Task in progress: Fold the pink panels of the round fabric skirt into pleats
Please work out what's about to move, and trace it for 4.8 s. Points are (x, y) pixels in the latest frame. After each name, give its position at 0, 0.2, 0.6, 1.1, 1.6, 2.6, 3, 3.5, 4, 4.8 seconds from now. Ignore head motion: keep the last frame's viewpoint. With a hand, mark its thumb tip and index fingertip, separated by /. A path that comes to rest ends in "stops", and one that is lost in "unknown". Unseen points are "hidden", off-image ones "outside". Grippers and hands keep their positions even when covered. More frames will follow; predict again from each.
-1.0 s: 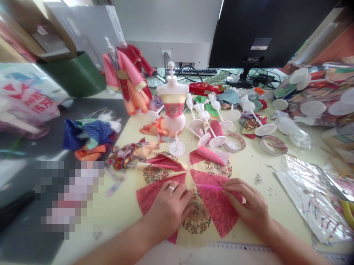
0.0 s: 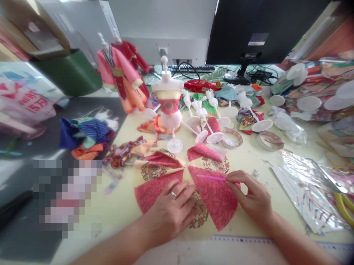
round pink and cream fabric skirt: (187, 184) (187, 184) (187, 184) (187, 184) (187, 184) (186, 185) (179, 193) (178, 192) (172, 196) (172, 198)
pink pen tool: (216, 178) (215, 178) (216, 177) (230, 170) (235, 173) (216, 184) (206, 224) (226, 169) (224, 180) (194, 220)
left hand: (194, 213)/(197, 202) (193, 212)/(196, 202) (179, 191)/(185, 190) (171, 178)/(171, 178) (167, 175)/(168, 172) (147, 171)/(149, 176) (144, 165)/(148, 165) (149, 174)/(148, 172) (141, 166)/(146, 165) (152, 169)/(152, 169)
right hand: (230, 182)/(229, 183) (230, 182)/(228, 183) (230, 179)/(229, 181) (241, 171)/(238, 172) (245, 172)/(242, 174) (227, 183)/(224, 183) (218, 215)/(215, 217) (232, 177)/(226, 172) (228, 185)/(226, 190) (209, 213)/(201, 216)

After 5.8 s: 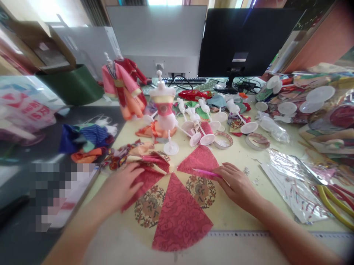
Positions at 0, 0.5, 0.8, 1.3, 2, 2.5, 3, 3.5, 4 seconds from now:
pink pen tool: (206, 173) (225, 160) (239, 150) (271, 146) (271, 163) (232, 173) (232, 174) (275, 163) (259, 158)
left hand: (142, 179)/(145, 170) (146, 172)/(147, 167) (159, 177)/(162, 173) (163, 177)/(164, 173) (161, 179)/(164, 174) (166, 183)/(170, 175) (178, 196)/(182, 187) (175, 197)/(180, 185) (175, 197)/(179, 184)
right hand: (216, 175)/(212, 176) (229, 168)/(222, 160) (244, 163)/(237, 155) (264, 154)/(256, 150) (265, 171)/(255, 165) (236, 188)/(224, 181) (239, 187)/(226, 183) (269, 171)/(261, 167) (256, 171)/(250, 166)

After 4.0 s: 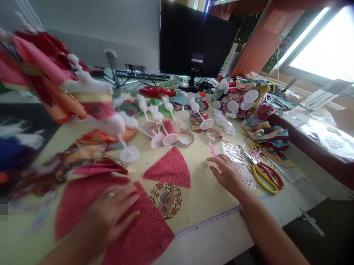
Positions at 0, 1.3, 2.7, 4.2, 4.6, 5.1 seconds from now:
pink pen tool: (213, 152) (221, 152) (160, 187) (164, 209) (164, 205) (166, 188)
tiny silver rhinestone: hidden (210, 166) (146, 212) (137, 202) (138, 202) hidden
left hand: (134, 212)/(139, 195) (127, 212)/(135, 202) (147, 212)/(149, 219) (137, 203)/(134, 209) (138, 203)/(135, 208) (129, 196)/(127, 205)
right hand: (212, 164)/(207, 161) (213, 166)/(215, 165) (155, 212)/(149, 212) (167, 213)/(154, 210) (168, 205)/(157, 204) (169, 183)/(165, 188)

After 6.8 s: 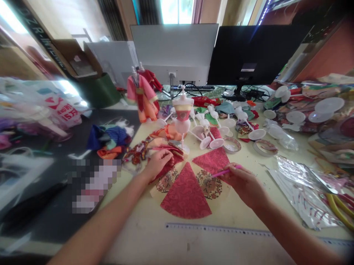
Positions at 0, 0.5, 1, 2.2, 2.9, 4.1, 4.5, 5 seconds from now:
round pink and cream fabric skirt: (187, 179) (188, 179) (189, 174) (189, 171) stops
pink pen tool: (226, 172) (211, 166) (216, 164) (212, 208) (207, 213) (208, 212) stops
left hand: (174, 154)/(173, 158) (175, 152)/(174, 155) (175, 152)/(174, 155) (175, 204)/(178, 207) (177, 205)/(180, 210) (181, 207)/(180, 214) (181, 219)/(185, 218) (182, 218)/(186, 216)
right hand: (230, 166)/(225, 169) (214, 177)/(208, 173) (218, 172)/(214, 173) (215, 211)/(208, 211) (210, 216)/(204, 218) (210, 213)/(205, 215) stops

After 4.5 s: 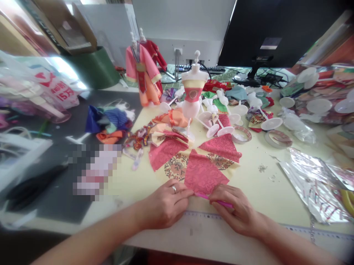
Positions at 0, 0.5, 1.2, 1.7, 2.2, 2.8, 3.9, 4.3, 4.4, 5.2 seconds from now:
pink pen tool: (213, 200) (214, 200) (218, 196) (225, 191) (233, 188) (236, 196) (225, 197) (216, 196) (216, 197) (223, 199)
left hand: (184, 206)/(189, 206) (186, 206)/(190, 203) (188, 207)/(190, 205) (191, 194)/(192, 197) (202, 183)/(199, 187) (202, 182)/(201, 182) (203, 183)/(203, 187) (202, 181)/(202, 186) (201, 181)/(201, 186) (203, 184)/(203, 188)
right hand: (216, 202)/(212, 203) (216, 202)/(213, 204) (222, 200)/(217, 200) (227, 193)/(223, 192) (238, 191)/(233, 188) (240, 200)/(233, 195) (233, 205)/(224, 203) (229, 210)/(218, 207) (229, 210)/(218, 206) (231, 207)/(222, 205)

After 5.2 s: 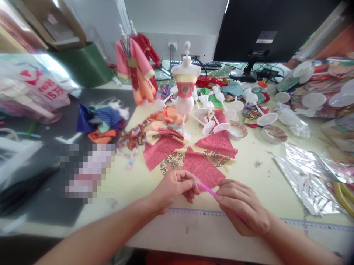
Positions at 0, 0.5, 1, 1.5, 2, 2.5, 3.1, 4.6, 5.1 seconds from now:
pink pen tool: (217, 197) (225, 193) (220, 180) (221, 180) (220, 180) (220, 180) (220, 180) (222, 178) (220, 180)
left hand: (198, 182)/(198, 185) (198, 181)/(197, 183) (191, 176)/(191, 179) (192, 178)/(191, 180) (194, 180)/(193, 183) (196, 186)/(196, 188) (201, 189)/(199, 193) (204, 189)/(205, 193) (201, 186)/(198, 188)
right hand: (226, 205)/(216, 203) (230, 196)/(221, 194) (220, 172)/(222, 181) (220, 172)/(223, 180) (220, 173)/(223, 181) (221, 173)/(223, 181) (220, 173)/(222, 181) (223, 171)/(225, 179) (220, 174)/(223, 182)

